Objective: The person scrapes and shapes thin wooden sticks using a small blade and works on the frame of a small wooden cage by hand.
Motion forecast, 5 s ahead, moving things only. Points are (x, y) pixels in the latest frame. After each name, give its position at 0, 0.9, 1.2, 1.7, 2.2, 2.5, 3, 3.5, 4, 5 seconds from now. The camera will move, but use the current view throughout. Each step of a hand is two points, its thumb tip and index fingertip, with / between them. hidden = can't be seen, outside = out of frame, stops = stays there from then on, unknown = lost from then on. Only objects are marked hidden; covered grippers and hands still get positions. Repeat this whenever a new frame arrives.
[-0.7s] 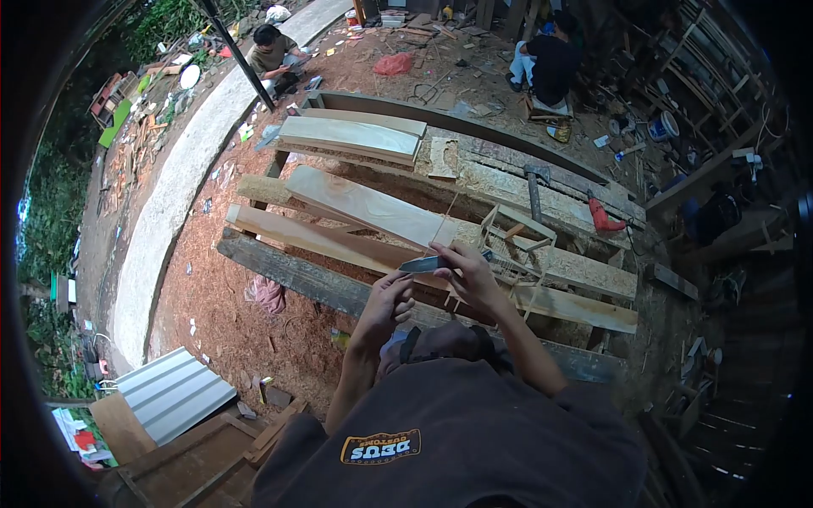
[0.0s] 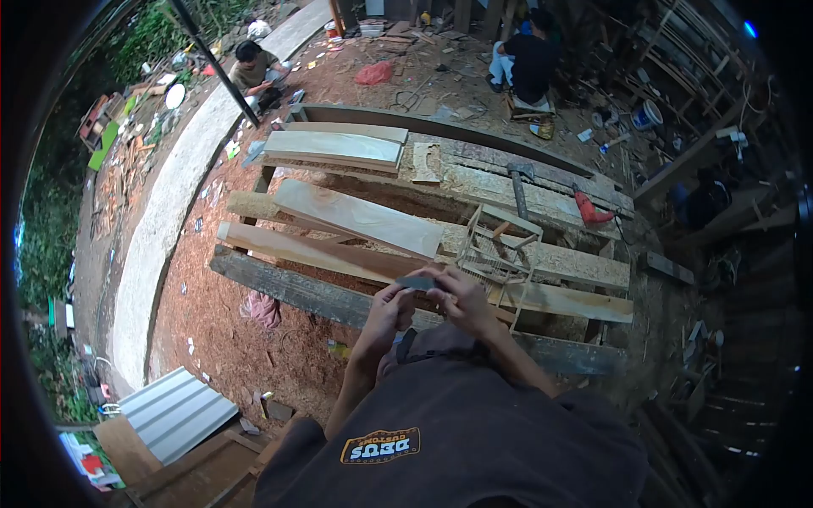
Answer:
small knife with a wide metal blade: (419, 282) (477, 285) (423, 309) (419, 319) (362, 291) (359, 286) (375, 291) (428, 302) (532, 256) (481, 287)
thin wooden stick: (431, 264) (415, 296) (396, 316) (404, 309) (346, 246) (357, 244) (397, 251) (441, 270) (475, 291) (478, 285)
left hand: (410, 289)/(418, 273) (397, 338)/(397, 327) (385, 332)/(385, 322) (348, 316)/(348, 296) (337, 283)/(350, 276) (344, 280)/(353, 276) (382, 295)/(385, 277) (426, 308)/(429, 290) (448, 310)/(453, 300) (466, 304)/(470, 293)
right hand: (438, 287)/(434, 267) (466, 291)/(472, 273) (423, 312)/(425, 299) (413, 320)/(414, 313) (353, 297)/(355, 295) (356, 294)/(363, 294) (379, 299)/(396, 282) (432, 312)/(447, 294) (534, 262)/(543, 263) (483, 295)/(500, 273)

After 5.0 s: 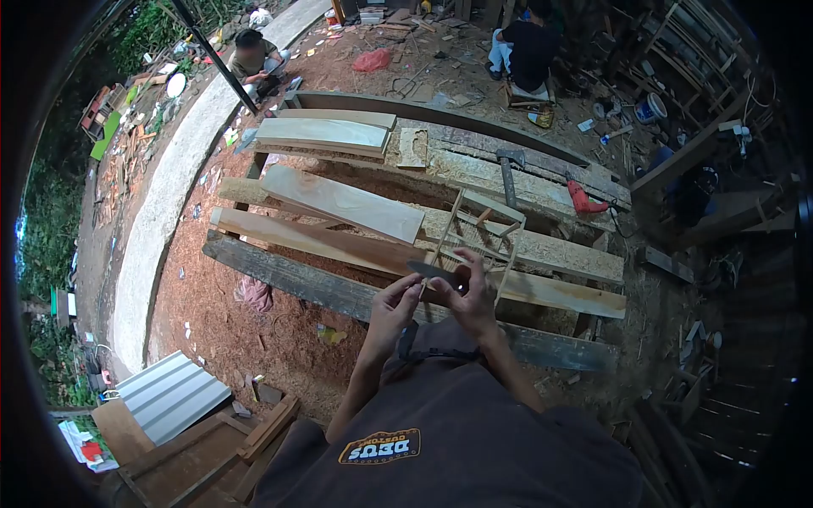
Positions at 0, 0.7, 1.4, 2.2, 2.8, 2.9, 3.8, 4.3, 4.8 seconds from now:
small knife with a wide metal blade: (433, 272) (409, 282) (404, 291) (411, 268) (422, 265) (419, 263) (414, 275) (403, 293) (362, 309)
thin wooden stick: (431, 269) (422, 261) (414, 265) (414, 283) (419, 282) (419, 283) (421, 264) (408, 278) (369, 294)
left hand: (418, 288)/(424, 277) (415, 291)/(417, 272) (405, 290)/(409, 271) (402, 297)/(409, 281) (406, 299)/(413, 287) (406, 297)/(415, 286) (408, 290)/(413, 273) (397, 304)/(404, 290) (359, 316)/(363, 303)
right hand: (433, 280)/(456, 257) (419, 292)/(424, 281) (409, 299)/(417, 283) (425, 277)/(431, 249) (430, 279)/(433, 252) (426, 279)/(429, 252) (417, 286)/(451, 224) (409, 301)/(436, 236) (371, 318)/(381, 257)

